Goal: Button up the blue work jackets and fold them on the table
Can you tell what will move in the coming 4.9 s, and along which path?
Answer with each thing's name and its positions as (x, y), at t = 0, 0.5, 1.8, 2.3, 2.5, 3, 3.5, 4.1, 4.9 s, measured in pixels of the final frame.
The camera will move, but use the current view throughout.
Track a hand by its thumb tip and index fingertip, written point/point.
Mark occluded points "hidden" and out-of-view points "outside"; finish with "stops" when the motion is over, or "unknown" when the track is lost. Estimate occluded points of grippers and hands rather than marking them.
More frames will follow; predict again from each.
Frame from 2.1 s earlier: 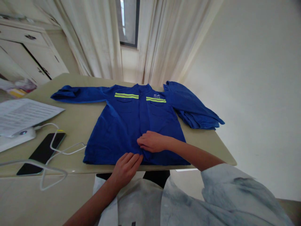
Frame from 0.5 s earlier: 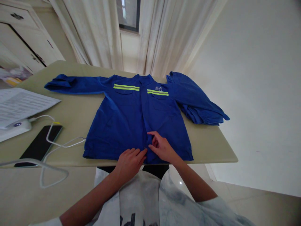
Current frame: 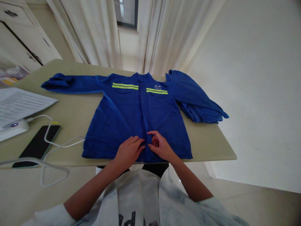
left hand: (143, 147)/(144, 142) (142, 144)/(143, 145) (143, 152)/(142, 153) (141, 152)/(142, 153) (141, 151)/(142, 153) (144, 165)/(145, 161) (142, 161)/(145, 160) (140, 161)/(144, 160) (142, 163)/(145, 161)
right hand: (149, 146)/(147, 134) (144, 151)/(146, 142) (152, 143)/(154, 142) (149, 144)/(142, 142) (145, 152)/(143, 148) (144, 154)/(143, 153) (144, 150)/(144, 149) (144, 151)/(145, 150) (143, 145)/(146, 145)

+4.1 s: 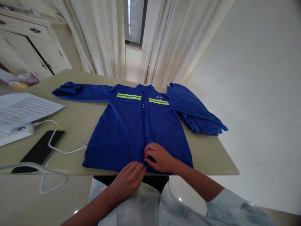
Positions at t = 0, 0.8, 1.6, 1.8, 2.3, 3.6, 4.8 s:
left hand: (141, 172)/(145, 172) (143, 175)/(146, 172) (143, 177)/(145, 174) (144, 178)/(147, 174) (140, 177)/(146, 171) (143, 160)/(145, 148) (144, 163)/(147, 149)

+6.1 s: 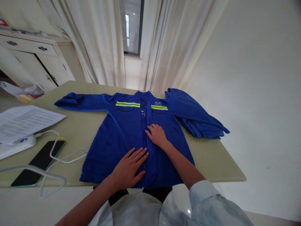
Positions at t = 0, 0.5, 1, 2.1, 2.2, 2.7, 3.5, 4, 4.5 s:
left hand: (144, 171)/(150, 154) (144, 173)/(145, 160) (142, 183)/(148, 177) (141, 181)/(146, 177) (141, 182)/(146, 178) (141, 184)/(147, 178) (142, 188)/(147, 185) stops
right hand: (146, 131)/(146, 127) (142, 156)/(144, 152) (144, 167)/(145, 167) (144, 165)/(146, 165) (145, 166)/(146, 166) (145, 164)/(146, 164) (145, 177)/(147, 177) (145, 179)/(148, 176) (145, 173)/(147, 169)

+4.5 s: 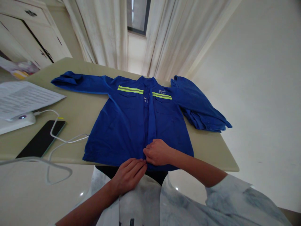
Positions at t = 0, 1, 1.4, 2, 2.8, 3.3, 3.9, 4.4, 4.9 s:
left hand: (142, 169)/(147, 166) (141, 170)/(146, 167) (141, 171)/(147, 167) (143, 169)/(147, 166) (140, 166)/(145, 161) (137, 165)/(145, 161) (140, 169)/(146, 164) (141, 169)/(146, 163) (144, 172)/(147, 168)
right hand: (145, 157)/(147, 154) (146, 164)/(148, 161) (146, 162)/(148, 159) (146, 157)/(149, 156) (145, 156)/(147, 156) (145, 159)/(144, 156) (144, 160)/(147, 156) (144, 159)/(146, 157) (145, 146)/(149, 146)

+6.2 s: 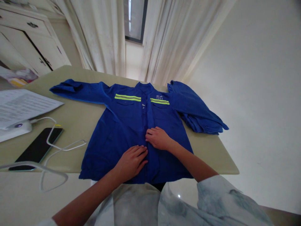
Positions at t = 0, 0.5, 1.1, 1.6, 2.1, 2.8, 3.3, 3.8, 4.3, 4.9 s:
blue work jacket with yellow reflective stripes: (142, 128) (143, 127) (142, 127) (145, 122) (146, 120) stops
left hand: (146, 160)/(149, 152) (145, 161)/(148, 148) (148, 128)/(146, 118) (149, 115)/(147, 107) (146, 121)/(148, 123) (149, 149)/(159, 141) (148, 138)/(145, 122) (149, 138)/(144, 120) (150, 138)/(145, 120) (142, 124)/(141, 113)
right hand: (146, 140)/(148, 140) (147, 141)/(148, 139) (150, 136)/(149, 133) (148, 130)/(146, 128) (145, 130)/(145, 127) (147, 130)/(148, 130) (147, 131)/(148, 132) (148, 126)/(149, 127) (148, 101)/(148, 102) (146, 115)/(145, 110)

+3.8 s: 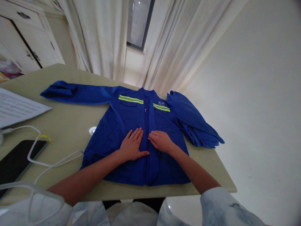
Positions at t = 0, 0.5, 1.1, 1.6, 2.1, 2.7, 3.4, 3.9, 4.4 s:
left hand: (149, 152)/(144, 131) (150, 153)/(144, 132) (142, 137)/(141, 124) (89, 96)/(67, 92) (125, 82)/(122, 74) (122, 108)/(122, 102) (154, 102)/(153, 99) (138, 93)/(136, 89) (139, 92)/(137, 90)
right hand: (148, 139)/(149, 140) (148, 111)/(148, 112) (146, 126)/(145, 120) (146, 132)/(145, 125) (145, 132)/(145, 125) (148, 130)/(147, 125) (153, 127)/(155, 131) (160, 110)/(158, 109) (154, 97)/(158, 95)

